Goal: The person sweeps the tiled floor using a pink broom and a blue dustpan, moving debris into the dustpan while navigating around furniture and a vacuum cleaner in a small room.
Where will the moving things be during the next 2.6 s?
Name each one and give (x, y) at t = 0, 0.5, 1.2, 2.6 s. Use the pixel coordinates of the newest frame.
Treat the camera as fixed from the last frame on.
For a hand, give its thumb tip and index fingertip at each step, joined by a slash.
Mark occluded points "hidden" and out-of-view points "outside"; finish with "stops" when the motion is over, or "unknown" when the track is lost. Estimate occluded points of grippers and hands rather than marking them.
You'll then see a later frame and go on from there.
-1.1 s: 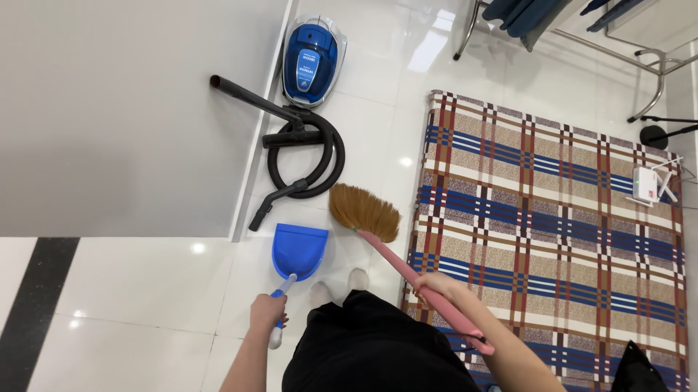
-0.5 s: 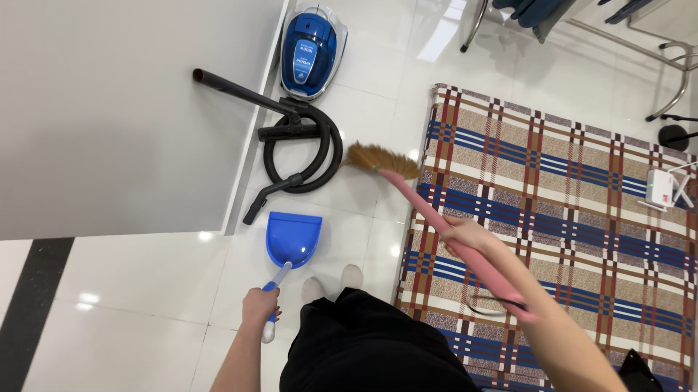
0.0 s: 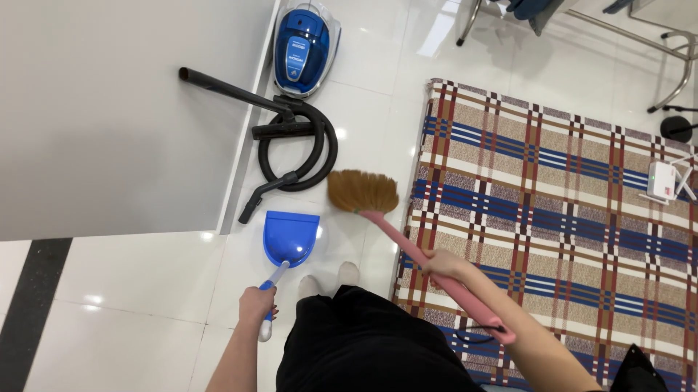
pink-handled straw broom: (405, 244) (395, 268) (334, 289) (338, 271)
blue dustpan: (289, 247) (291, 236) (266, 225) (260, 234)
left hand: (271, 290)/(272, 299) (265, 270)/(262, 280) (223, 255)/(215, 258) (215, 261)/(207, 266)
right hand: (424, 276)/(419, 250) (414, 310)/(409, 284) (329, 329)/(343, 318) (330, 307)/(347, 301)

